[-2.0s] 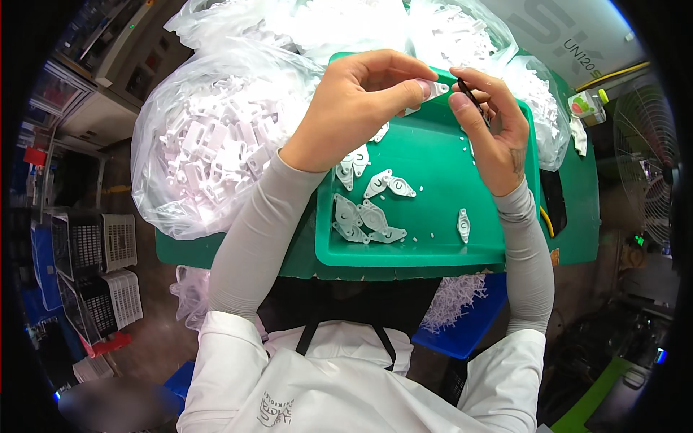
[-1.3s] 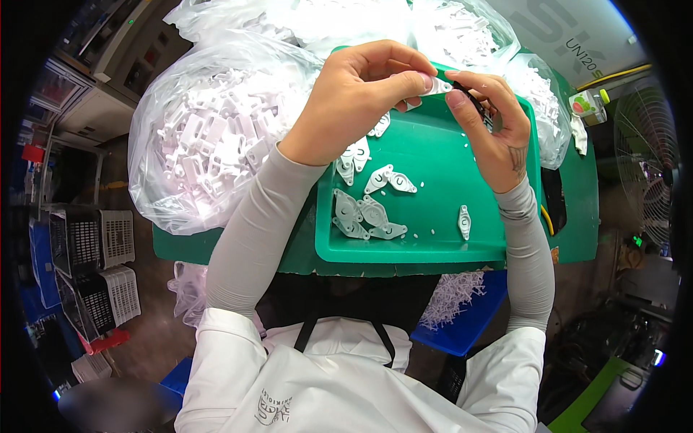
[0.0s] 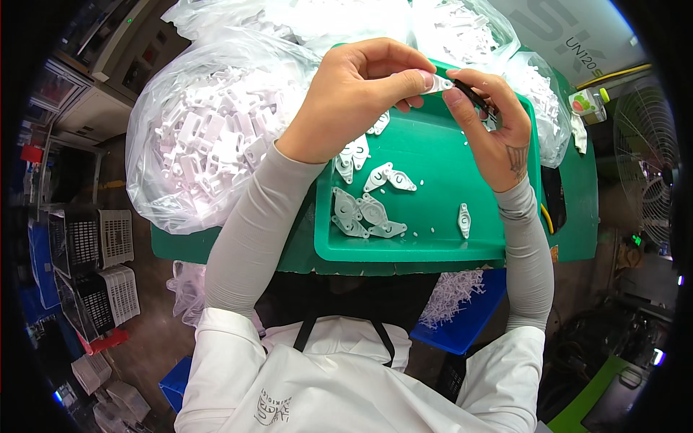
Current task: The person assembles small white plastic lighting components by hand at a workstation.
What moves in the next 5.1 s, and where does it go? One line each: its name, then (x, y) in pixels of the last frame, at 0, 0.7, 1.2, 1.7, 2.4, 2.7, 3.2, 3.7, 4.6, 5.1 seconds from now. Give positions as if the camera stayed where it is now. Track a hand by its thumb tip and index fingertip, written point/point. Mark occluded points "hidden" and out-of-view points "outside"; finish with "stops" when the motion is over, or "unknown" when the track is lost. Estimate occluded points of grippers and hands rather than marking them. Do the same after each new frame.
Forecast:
black trimming knife: (473, 97) (473, 98) (472, 98) (471, 99) (473, 100) (474, 99) (476, 98) (492, 108) (485, 114) (483, 112)
right hand: (447, 98)/(451, 74) (448, 98)/(452, 77) (446, 97)/(451, 78) (446, 98)/(450, 79) (447, 99)/(451, 81) (447, 99)/(452, 77) (446, 97)/(452, 74) (448, 98)/(456, 81) (449, 98)/(449, 101) (449, 93)/(445, 97)

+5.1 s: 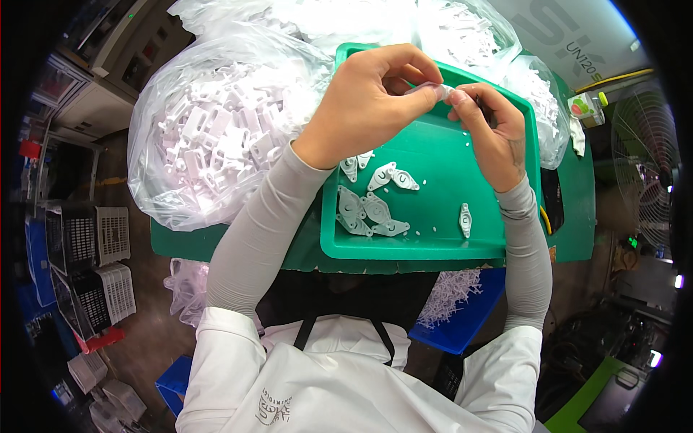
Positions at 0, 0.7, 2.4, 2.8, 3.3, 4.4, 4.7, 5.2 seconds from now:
black trimming knife: (486, 114) (480, 117) (464, 120) (485, 112) (490, 109) (485, 81) (477, 83) (470, 100)
white diamond-shaped plastic part: (437, 92) (438, 93) (441, 108) (435, 103) (434, 97) hidden hidden hidden
left hand: (440, 93)/(436, 83) (440, 93)/(436, 84) (442, 102)/(436, 97) (442, 93)/(441, 86) (439, 86)/(437, 76) outside (376, 120)/(384, 102) (419, 95)/(427, 81)
right hand: (454, 94)/(449, 98) (450, 104)/(450, 106) (439, 117)/(440, 106) (451, 104)/(450, 88) (454, 99)/(452, 86) (471, 70)/(471, 71) (464, 73)/(465, 72) (450, 88)/(445, 79)

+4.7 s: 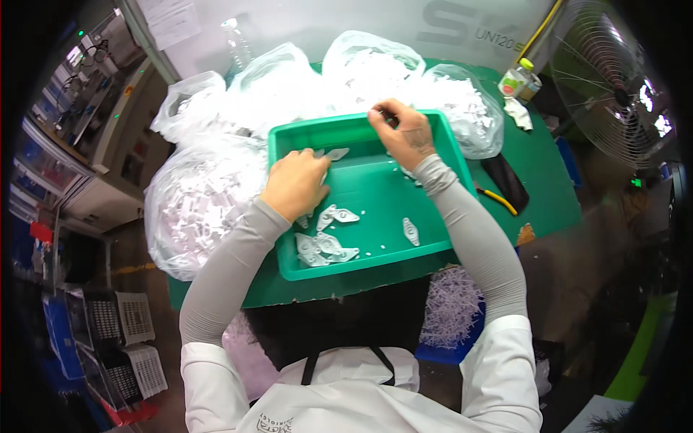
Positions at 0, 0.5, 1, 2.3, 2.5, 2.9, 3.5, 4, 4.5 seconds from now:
black trimming knife: (388, 117) (379, 135) (367, 159) (370, 132) (370, 139) (372, 139) (372, 136) (371, 136) (377, 132)
white diamond-shaped plastic part: hidden (330, 159) (337, 142) (325, 135) stops
left hand: (320, 178)/(323, 162) (330, 150)/(335, 137) (319, 139)/(322, 124) (324, 145)/(326, 127) (326, 147)/(326, 127) (326, 148)/(327, 127) (328, 147)/(327, 130) (327, 144)/(324, 128) (330, 149)/(325, 132)
right hand: (372, 115)/(376, 113) (359, 133)/(356, 127) (350, 140)/(338, 138) (357, 135)/(347, 116) (352, 143)/(346, 122) (352, 142)/(346, 125) (351, 139)/(346, 121) (351, 137)/(349, 121) (353, 132)/(352, 135)

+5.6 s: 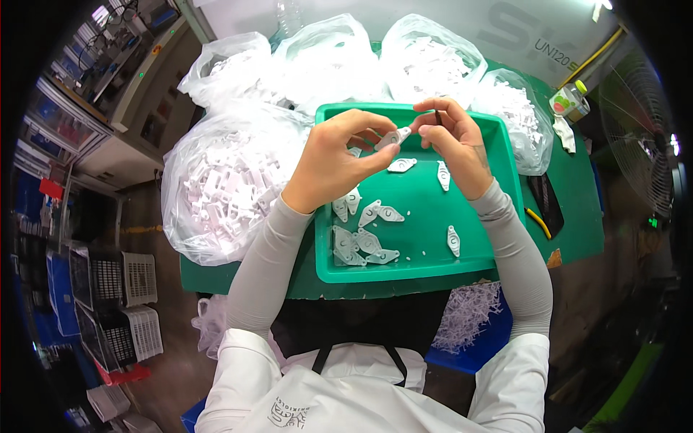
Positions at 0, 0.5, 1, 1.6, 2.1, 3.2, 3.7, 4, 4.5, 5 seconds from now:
black trimming knife: (439, 119) (432, 137) (429, 138) (426, 139) (427, 136) (426, 132) (422, 135) (417, 137) (423, 136) (436, 125)
left hand: (394, 151)/(392, 130) (389, 153)/(393, 130) (382, 130)/(381, 118) (381, 130)/(387, 124) (382, 131)/(386, 123) (381, 131)/(387, 125) (381, 131)/(387, 125) (380, 132)/(388, 127) (382, 131)/(388, 125) (388, 131)/(383, 127)
right hand: (425, 127)/(417, 106) (410, 138)/(403, 127) (418, 129)/(411, 112) (404, 146)/(407, 122) (404, 145)/(407, 125) (405, 145)/(409, 124) (406, 147)/(409, 125) (406, 147)/(408, 128) (408, 145)/(410, 129) (412, 125)/(416, 108)

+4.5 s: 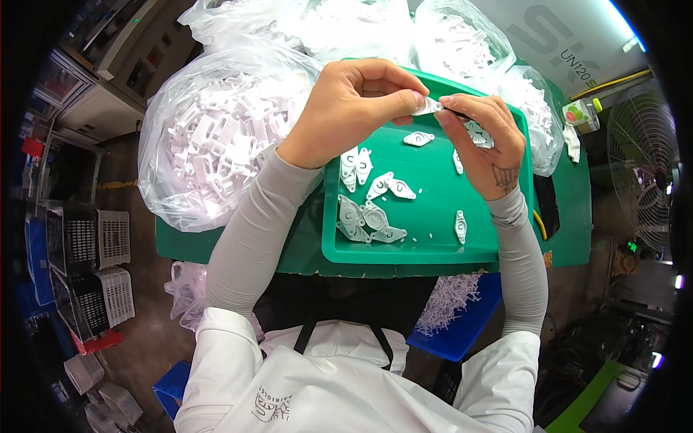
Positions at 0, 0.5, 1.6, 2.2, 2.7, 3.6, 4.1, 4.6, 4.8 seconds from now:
black trimming knife: (458, 114) (470, 105) (473, 93) (467, 95) (470, 95) (505, 189) (520, 291) hidden hidden
white diamond-shaped plastic part: (418, 139) (418, 139) hidden hidden hidden hidden (349, 232) hidden hidden
left hand: (418, 98)/(423, 93) (425, 100)/(418, 94) (391, 155)/(403, 145) (398, 159)/(401, 153) (392, 163)/(410, 148) (408, 190)/(410, 183) (333, 226)/(339, 218) unknown
right hand: (438, 119)/(446, 103) (445, 99)/(453, 82) (463, 89)/(461, 70) (459, 96)/(456, 78) (460, 95)/(458, 78) (451, 137)/(449, 117) (499, 242)/(490, 220) unknown

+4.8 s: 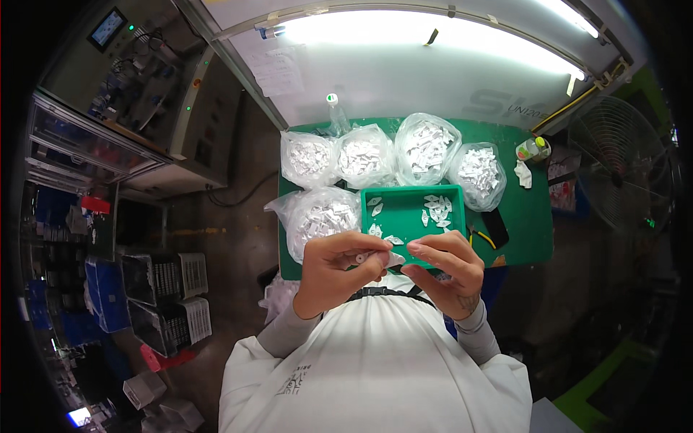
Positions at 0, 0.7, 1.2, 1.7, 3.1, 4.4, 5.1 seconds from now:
white diamond-shaped plastic part: (386, 259) (404, 261) (425, 259) (381, 244) hidden hidden hidden
left hand: (380, 258)/(386, 246) (397, 262)/(403, 250) (417, 262)/(420, 251) (373, 249)/(376, 242) (382, 256)/(388, 251) (399, 267)/(404, 238) (399, 279)/(408, 251)
right hand: (404, 271)/(412, 247) (415, 267)/(422, 250) (432, 262)/(440, 246) (389, 255)/(393, 240) (433, 262)/(431, 252) (431, 260)/(434, 244) (417, 270)/(430, 255)

